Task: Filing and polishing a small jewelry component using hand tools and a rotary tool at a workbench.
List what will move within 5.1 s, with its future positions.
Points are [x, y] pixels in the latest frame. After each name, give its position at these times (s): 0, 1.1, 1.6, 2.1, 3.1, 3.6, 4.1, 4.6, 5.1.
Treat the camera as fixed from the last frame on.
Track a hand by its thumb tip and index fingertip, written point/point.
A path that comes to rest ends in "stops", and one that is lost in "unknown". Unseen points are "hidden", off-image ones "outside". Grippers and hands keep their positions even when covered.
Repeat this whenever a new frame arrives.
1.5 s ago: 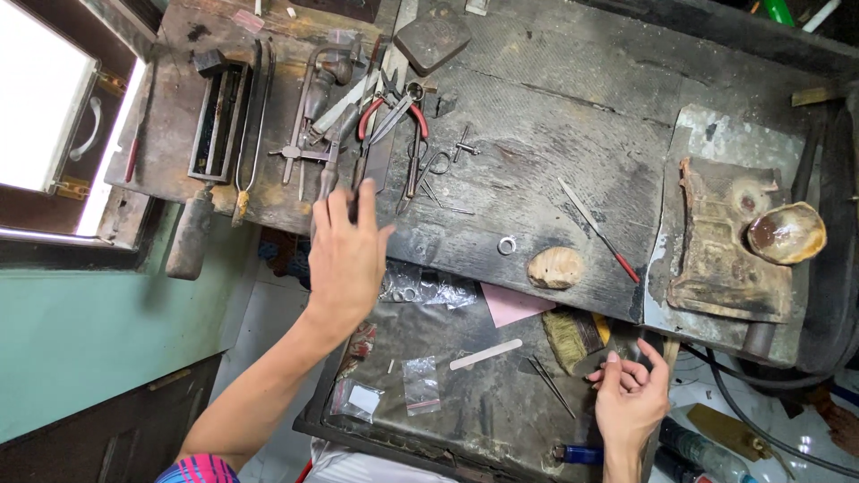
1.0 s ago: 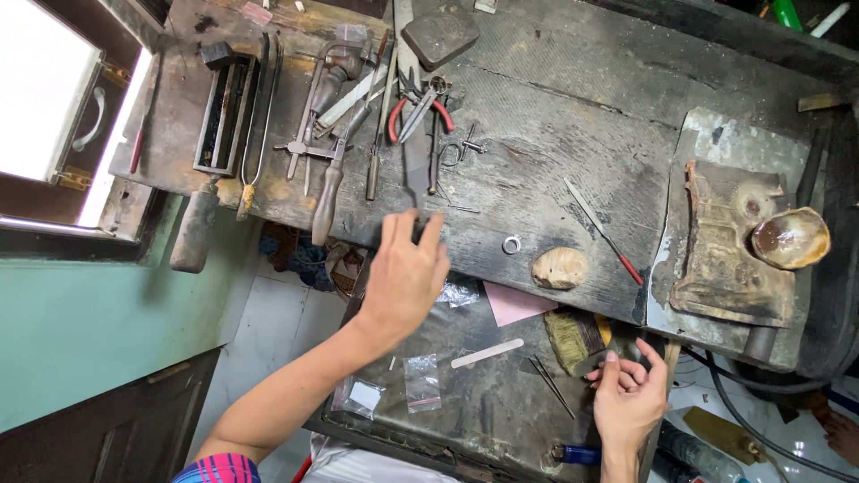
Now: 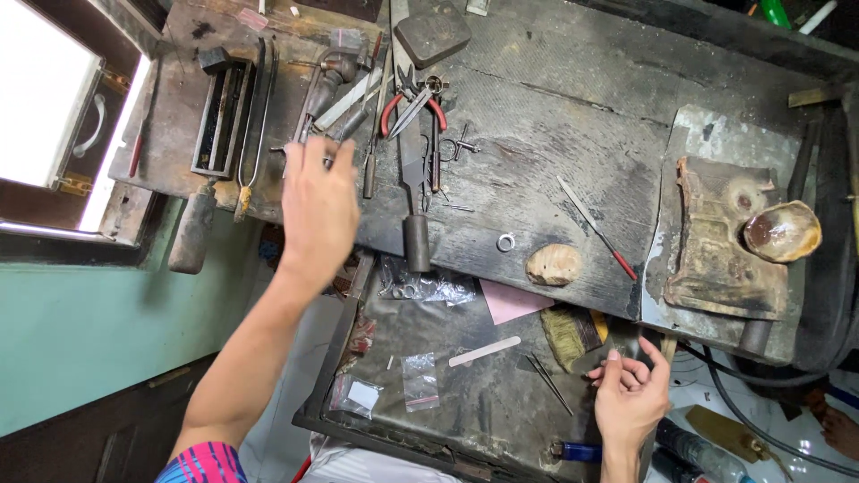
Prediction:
large flat file with cylindrical handle: [413, 174] [398, 170] [374, 141] [369, 160] stops
rotary tool handpiece with black cable: hidden hidden hidden hidden hidden hidden hidden [786, 401] outside
slender brown metal rod tool: [436, 148] [436, 148] [436, 148] [439, 124] [414, 127] stops
small metal scissors: [439, 158] [439, 158] [439, 158] [427, 153] [409, 144] stops
thin rotary bur: [458, 207] [458, 207] [458, 207] hidden hidden [499, 211] stops
left hand: [348, 167]/[344, 140] [370, 170]/[359, 158] [369, 161]/[371, 162] [429, 178]/[436, 174] [421, 178]/[421, 179] [490, 225]/[491, 216] [483, 228]/[483, 200] [476, 220]/[477, 203] [480, 207]/[481, 193]
right hand: [615, 352]/[641, 341] [387, 276]/[404, 239] [341, 278]/[355, 241] [497, 327]/[507, 291] [546, 340]/[560, 313] [600, 328]/[617, 305] unknown

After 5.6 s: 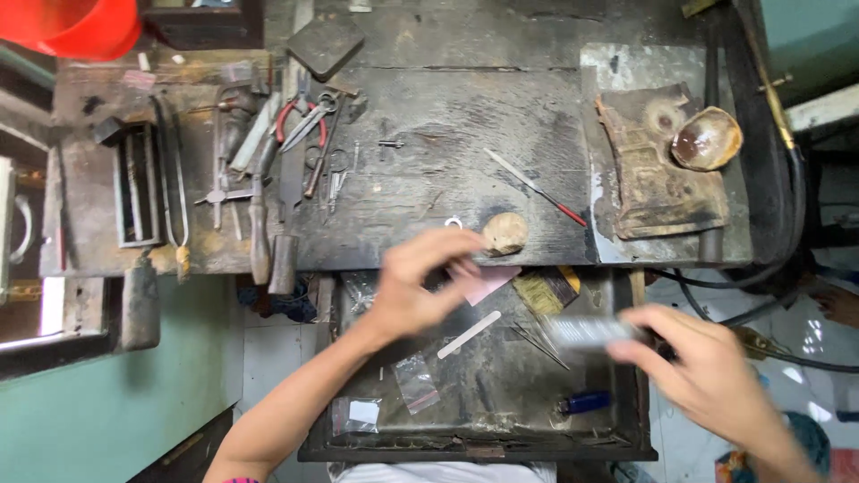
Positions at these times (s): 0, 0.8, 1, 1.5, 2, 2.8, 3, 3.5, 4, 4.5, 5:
rotary tool handpiece with black cable: [591, 333] [480, 220] [493, 222] [487, 233] [486, 244] [473, 240] [473, 243] [518, 262] [545, 231] [543, 241] [540, 245]
small metal chuck key: [388, 142] [426, 137] [436, 136] [454, 184] [477, 241] hidden hidden hidden hidden hidden hidden
thin rotary bur: [431, 206] [431, 206] [431, 206] [431, 206] [431, 206] [431, 206] [431, 206] [431, 206] [433, 202] [508, 241] [507, 245]
left hand: [482, 279]/[478, 243] [444, 212]/[452, 208] [446, 211]/[453, 204] [472, 234]/[466, 231] [474, 247]/[466, 247] [463, 239]/[465, 240] [448, 235]/[452, 236] [347, 201]/[328, 204] [426, 216]/[424, 194] [484, 240]/[506, 234] [481, 242]/[504, 234]
right hand: [625, 352]/[617, 329] [401, 160]/[386, 143] [439, 145]/[437, 140] [490, 242]/[490, 236] [486, 253]/[481, 250] [487, 247]/[452, 225] [482, 252]/[456, 236] [499, 266]/[479, 253] [541, 244]/[531, 209] [544, 253]/[533, 215] [540, 256]/[530, 219]

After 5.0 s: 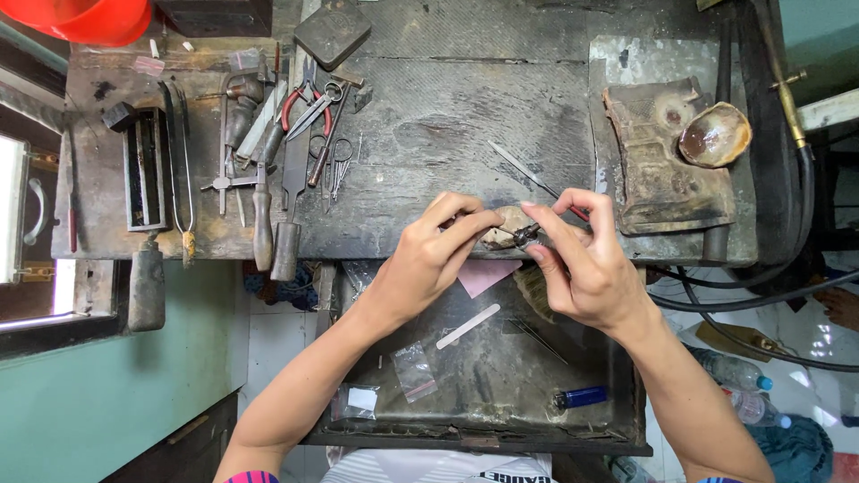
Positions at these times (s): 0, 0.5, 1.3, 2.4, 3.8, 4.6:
rotary tool handpiece with black cable: [540, 232] [529, 241] [511, 249] [511, 252] [505, 236] [550, 214]
small metal chuck key: hidden hidden [520, 258] [510, 244] [546, 153] [546, 153]
thin rotary bur: [505, 231] [495, 246] [477, 243] [478, 251] [461, 226] [522, 191]
left hand: [479, 228]/[503, 220] [489, 238]/[513, 228] [511, 261]/[512, 234] [510, 263]/[491, 252] [444, 225]/[452, 219] [470, 223]/[478, 204]
right hand: [539, 244]/[530, 205] [530, 251]/[520, 215] [554, 258]/[521, 252] [517, 241]/[526, 246] [515, 216]/[516, 200] [552, 218]/[556, 199]

